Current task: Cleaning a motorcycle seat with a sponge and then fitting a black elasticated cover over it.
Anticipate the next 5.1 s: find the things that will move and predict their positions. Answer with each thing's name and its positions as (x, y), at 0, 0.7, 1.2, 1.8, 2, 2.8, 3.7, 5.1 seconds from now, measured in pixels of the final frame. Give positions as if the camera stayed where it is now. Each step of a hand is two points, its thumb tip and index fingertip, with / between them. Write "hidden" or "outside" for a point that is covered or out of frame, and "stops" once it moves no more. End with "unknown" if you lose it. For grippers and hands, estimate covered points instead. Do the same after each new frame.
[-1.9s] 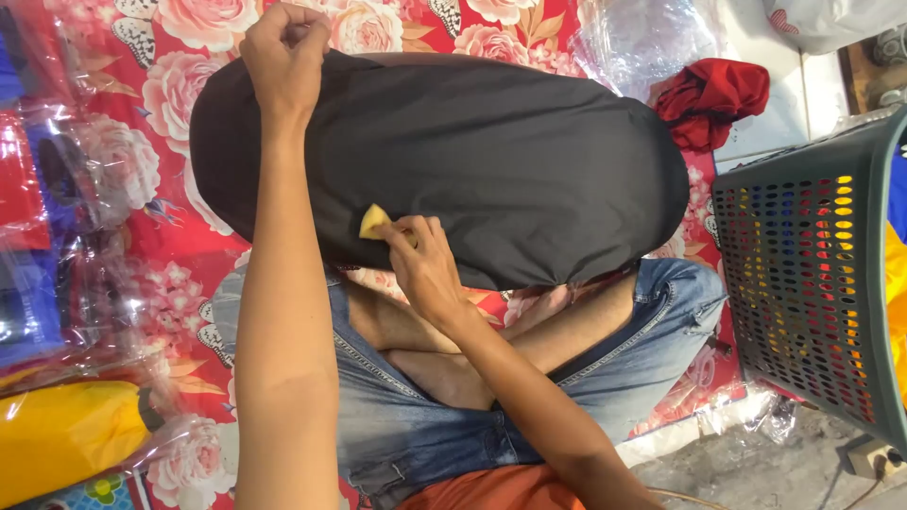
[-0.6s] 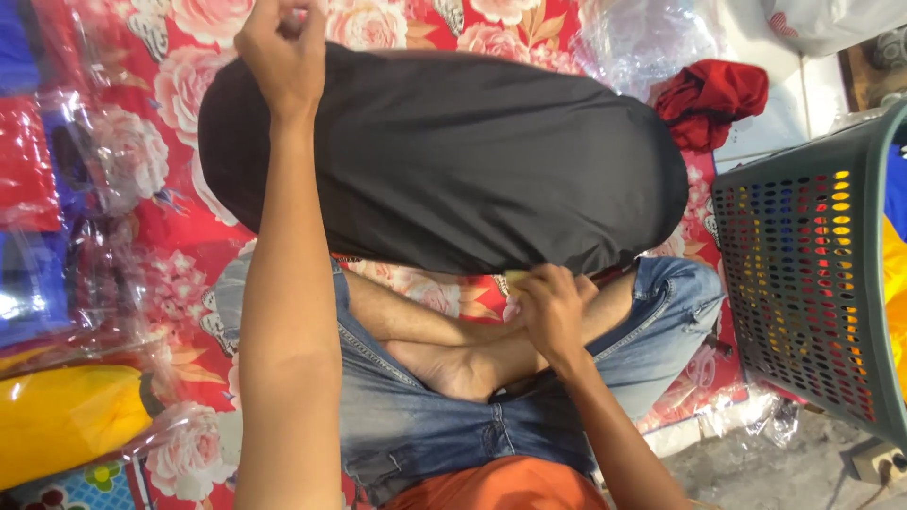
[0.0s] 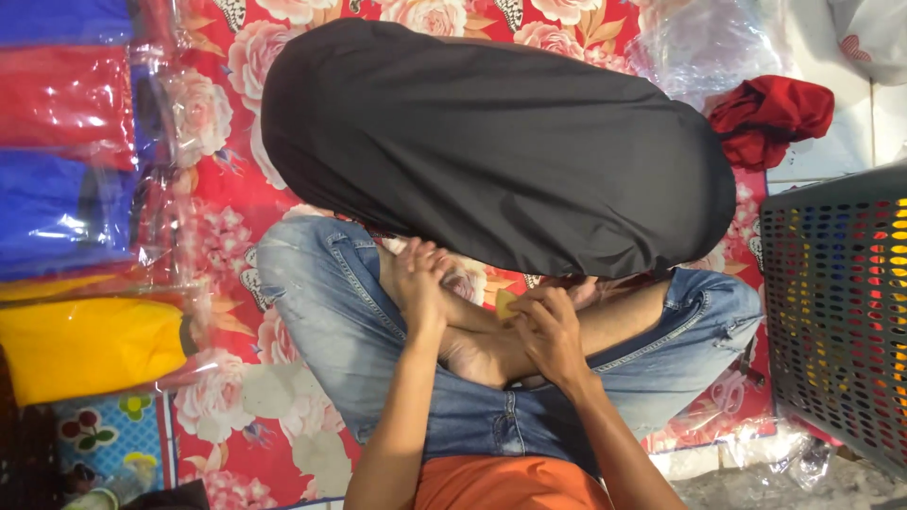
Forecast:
yellow sponge: (507, 303) (522, 326) (528, 333) (487, 261) (367, 214) (340, 228) (254, 155) (355, 108)
black elasticated seat cover: (499, 153) (499, 151) (503, 155) (491, 152) (488, 148) (475, 153) (490, 137) (500, 138)
left hand: (421, 249)/(419, 240) (435, 234)/(432, 232) (429, 248)/(426, 242) (428, 254)/(445, 252) (433, 256)/(454, 252) (456, 249)/(465, 254) (469, 243)/(476, 241) (447, 222)/(450, 218)
right hand: (520, 312)/(512, 309) (536, 334)/(527, 333) (543, 341)/(534, 338) (506, 269)/(499, 261) (381, 213)/(375, 210) (350, 229)/(360, 231) (259, 151)/(267, 154) (378, 104)/(363, 105)

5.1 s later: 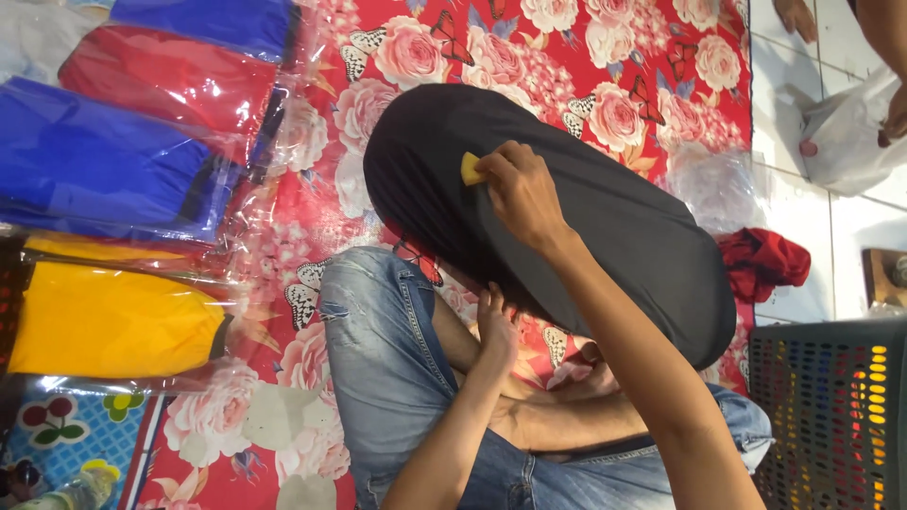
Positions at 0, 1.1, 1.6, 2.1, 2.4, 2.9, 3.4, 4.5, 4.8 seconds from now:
yellow sponge: (472, 169) (344, 173) (402, 96) (494, 96) (466, 125) (524, 158) (686, 199) (696, 260) (696, 262)
black elasticated seat cover: (553, 224) (532, 238) (530, 237) (532, 234) (535, 240) (532, 242) (537, 245) (580, 253) (598, 255)
left hand: (490, 285)/(488, 283) (491, 328)/(493, 331) (492, 326)/(490, 338) (491, 323)/(490, 333) (498, 326)/(497, 327) (487, 321)/(487, 322) (486, 314)/(488, 313) (622, 197)/(614, 188) (654, 187)/(622, 202)
right hand: (491, 171)/(481, 169) (347, 177)/(355, 183) (423, 95)/(408, 92) (507, 95)/(515, 109) (483, 139)/(470, 137) (537, 170)/(529, 164) (699, 217)/(696, 208) (699, 273)/(701, 273) (697, 274)/(702, 273)

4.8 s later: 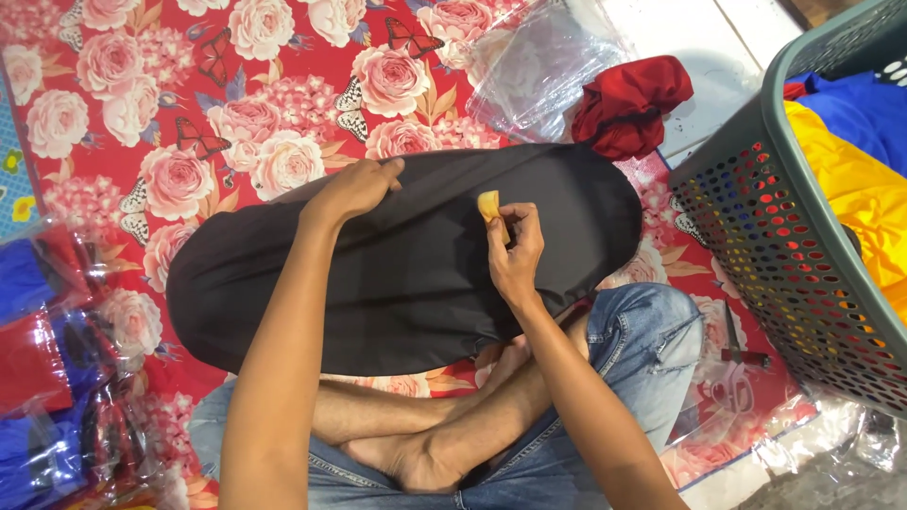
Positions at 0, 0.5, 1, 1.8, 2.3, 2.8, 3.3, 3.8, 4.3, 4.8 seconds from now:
yellow sponge: (489, 207) (494, 207) (495, 207) (489, 205) (404, 169) (384, 153) (352, 176) (460, 124) (508, 145) (459, 182)
black elasticated seat cover: (407, 261) (411, 260) (407, 260) (392, 264) (383, 265) (376, 262) (373, 264) (364, 261) (361, 263) (374, 267)
left hand: (401, 166)/(398, 191) (403, 205)/(408, 208) (421, 174)/(406, 183) (384, 121)/(384, 136) (370, 114)/(381, 141) (361, 111)/(365, 143) (360, 113)/(376, 149) (356, 113)/(372, 145) (370, 138)/(350, 133) (391, 153)/(382, 158)
right hand: (499, 217)/(503, 213) (503, 218)/(506, 215) (504, 217)/(507, 216) (495, 216)/(504, 215) (413, 176)/(417, 173) (401, 153)/(383, 151) (379, 173)/(352, 173) (479, 121)/(463, 125) (528, 150)/(514, 147) (479, 185)/(466, 185)

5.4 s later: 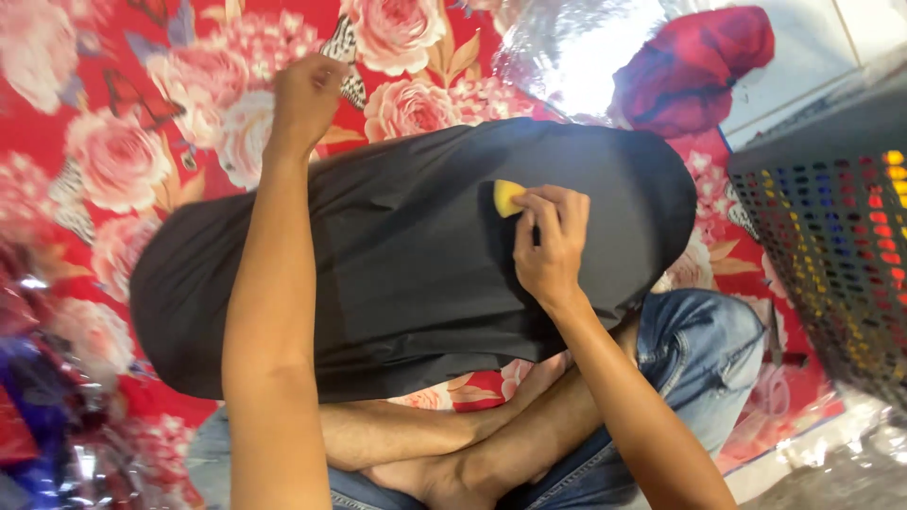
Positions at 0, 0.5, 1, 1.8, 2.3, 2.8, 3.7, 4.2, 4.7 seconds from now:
yellow sponge: (509, 198) (517, 197) (513, 218) (508, 385) (518, 305) (385, 389) (231, 453) (285, 416) (400, 475)
black elasticated seat cover: (418, 259) (418, 259) (435, 251) (415, 256) (421, 253) (428, 248) (426, 237) (416, 229) (404, 242)
left hand: (341, 71)/(351, 69) (407, 368)/(416, 408) (426, 366)/(428, 358) (407, 369)/(415, 365) (424, 377)/(431, 373) (443, 370)/(443, 366) (453, 357)/(443, 344) (421, 360)/(412, 354) (437, 359)/(442, 359)
right hand: (537, 202)/(519, 201) (531, 214)/(528, 206) (525, 229)/(524, 233) (526, 392)/(520, 385) (527, 315)/(531, 306) (403, 389)/(399, 399) (266, 445)/(255, 454) (294, 418)/(297, 418) (423, 484)/(411, 489)

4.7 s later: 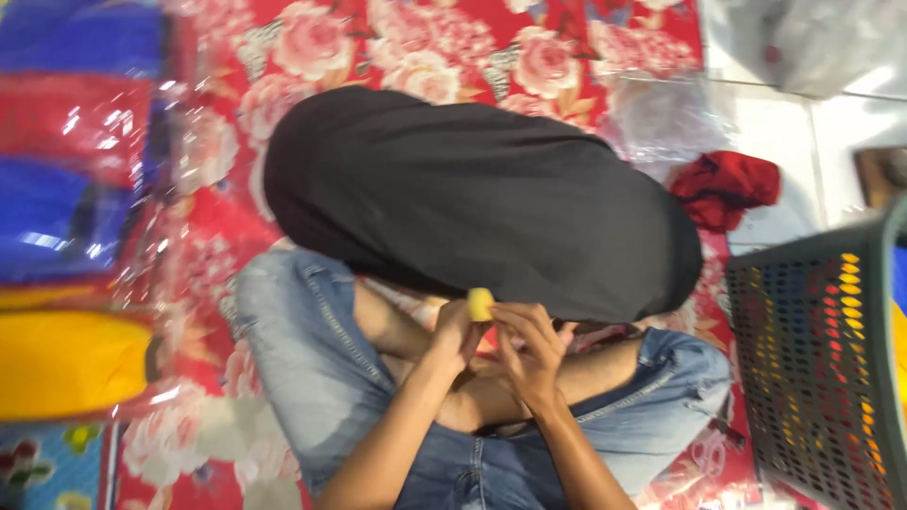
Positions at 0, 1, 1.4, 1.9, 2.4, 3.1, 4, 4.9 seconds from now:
yellow sponge: (480, 305) (607, 310) (606, 314) (609, 318) (602, 315) (446, 239) (464, 271) (360, 289)
black elasticated seat cover: (482, 207) (536, 214) (554, 222) (554, 227) (514, 224) (474, 211) stops
left hand: (471, 303)/(477, 303) (480, 273)/(479, 268) (490, 285)/(483, 280) (477, 299)/(474, 298) (443, 319)/(454, 309) (456, 322)/(467, 327) (472, 310)/(483, 311) (508, 314)/(521, 312)
right hand: (493, 321)/(487, 316) (619, 314)/(623, 308) (620, 316)/(624, 309) (626, 320)/(629, 313) (612, 317)/(607, 302) (460, 246)/(455, 245) (472, 275)/(480, 270) (379, 286)/(381, 293)

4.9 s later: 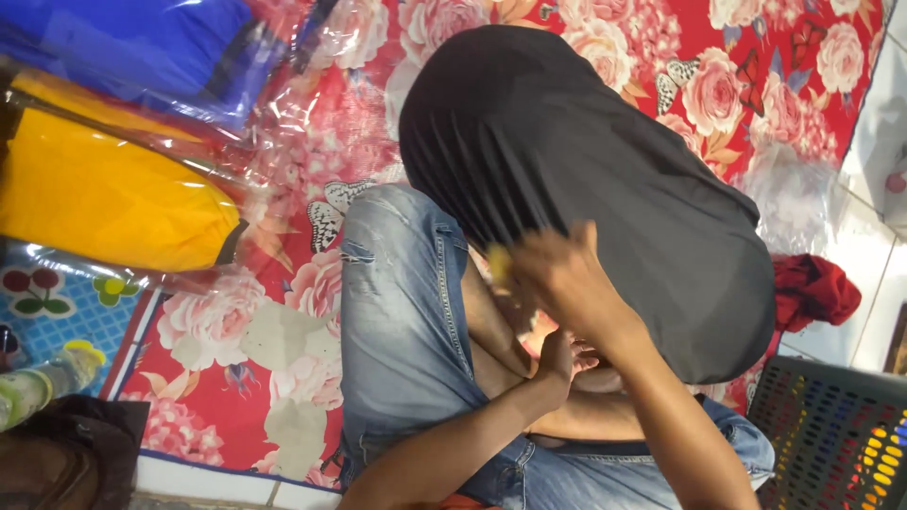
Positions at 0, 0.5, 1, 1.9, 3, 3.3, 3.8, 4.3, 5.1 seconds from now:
yellow sponge: (500, 264) (462, 206) (429, 159) (457, 108) (416, 84) (502, 137) (685, 250) (599, 381) (609, 379)
black elasticated seat cover: (590, 208) (577, 194) (586, 203) (585, 209) (592, 209) (597, 212) (586, 215) (626, 229) (651, 254)
left hand: (578, 326)/(588, 328) (583, 318)/(596, 325) (590, 326)/(602, 327) (584, 329)/(594, 338) (590, 333)/(609, 338) (588, 331)/(597, 334) (577, 330)/(576, 328) (587, 353)/(588, 321) (587, 356)/(586, 334)
right hand: (522, 270)/(525, 279) (484, 232)/(466, 212) (439, 178)/(440, 175) (480, 110)/(465, 115) (432, 73)/(425, 77) (537, 13)/(540, 2) (696, 271)/(707, 255) (618, 384)/(613, 373) (747, 375)/(742, 364)

